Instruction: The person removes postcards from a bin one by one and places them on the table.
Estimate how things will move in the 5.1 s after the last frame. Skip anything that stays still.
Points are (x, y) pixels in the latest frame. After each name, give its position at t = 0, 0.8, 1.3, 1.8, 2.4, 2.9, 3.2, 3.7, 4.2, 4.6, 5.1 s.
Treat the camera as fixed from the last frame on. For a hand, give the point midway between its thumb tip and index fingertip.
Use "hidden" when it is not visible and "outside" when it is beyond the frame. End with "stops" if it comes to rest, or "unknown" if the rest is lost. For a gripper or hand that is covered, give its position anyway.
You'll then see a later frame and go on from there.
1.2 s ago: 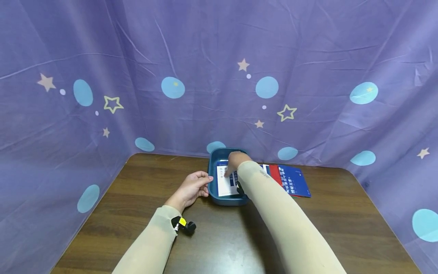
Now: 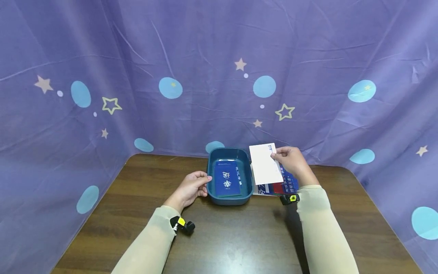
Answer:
white postcard with blue text bars: (266, 164) (296, 171) (300, 178) (298, 179) (294, 179) stops
blue postcard reading 幸运: (227, 180) (227, 180) (227, 180) (227, 180) (227, 180) (227, 180) (227, 180) (227, 180) (227, 181) (229, 175) (243, 158)
right hand: (267, 155) (298, 163) (302, 171) (301, 176) (295, 167) (253, 160) (235, 158) (222, 167) (221, 167) (227, 164) (242, 149)

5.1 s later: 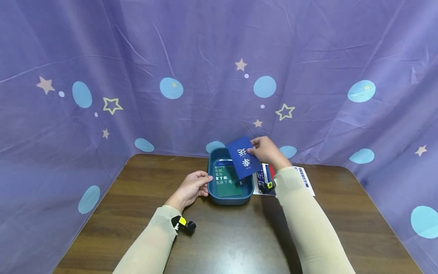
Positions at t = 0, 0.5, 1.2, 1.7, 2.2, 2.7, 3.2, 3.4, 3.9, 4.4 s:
blue postcard reading 幸运: (244, 158) (275, 162) (306, 170) (304, 180) (303, 181) (302, 181) stops
right hand: (242, 148) (275, 154) (308, 165) (306, 177) (301, 174) (265, 162) (224, 158) (221, 162) (219, 172) (224, 170)

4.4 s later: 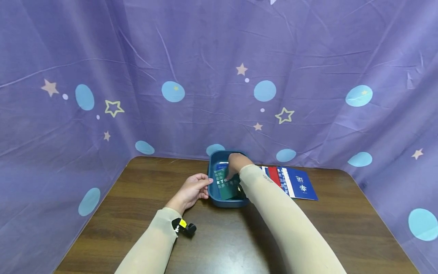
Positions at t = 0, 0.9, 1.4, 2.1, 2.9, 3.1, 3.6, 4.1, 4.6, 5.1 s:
green postcard with white text: (227, 183) (268, 155) (304, 172) (306, 184) stops
right hand: (224, 173) (268, 146) (304, 164) (308, 180) (296, 170) (283, 166) (237, 159) (222, 170) (221, 171) (226, 166)

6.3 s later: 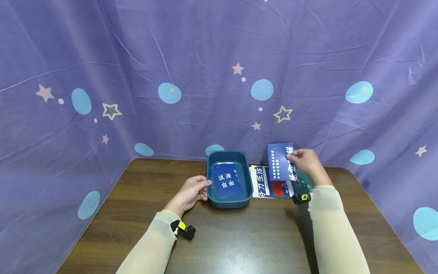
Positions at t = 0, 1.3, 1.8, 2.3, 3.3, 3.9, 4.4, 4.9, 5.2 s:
blue postcard with large headline and two small text lines: (282, 161) (308, 187) (306, 190) stops
blue postcard reading 浪漫自由: (228, 180) (228, 180) (228, 180) (228, 180) (228, 180) (231, 166) (260, 165) (298, 168) (313, 174)
right hand: (284, 159) (307, 175) (264, 165) (222, 164) (224, 171) (229, 159) (259, 157) (302, 160) (316, 167)

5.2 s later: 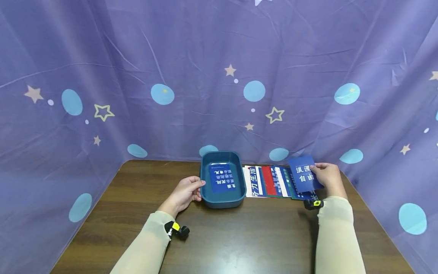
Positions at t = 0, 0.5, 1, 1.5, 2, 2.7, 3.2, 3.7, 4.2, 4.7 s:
blue postcard reading 浪漫自由: (305, 174) (305, 182) stops
blue postcard with three rows of text: (222, 177) (222, 177) (222, 177) (222, 177) (222, 177) (218, 179) (218, 181) (215, 182) (230, 161) (281, 164)
right hand: (308, 166) (310, 177) (307, 180) (268, 160) (219, 160) (211, 172) (211, 175) (217, 170) (232, 153) (284, 154)

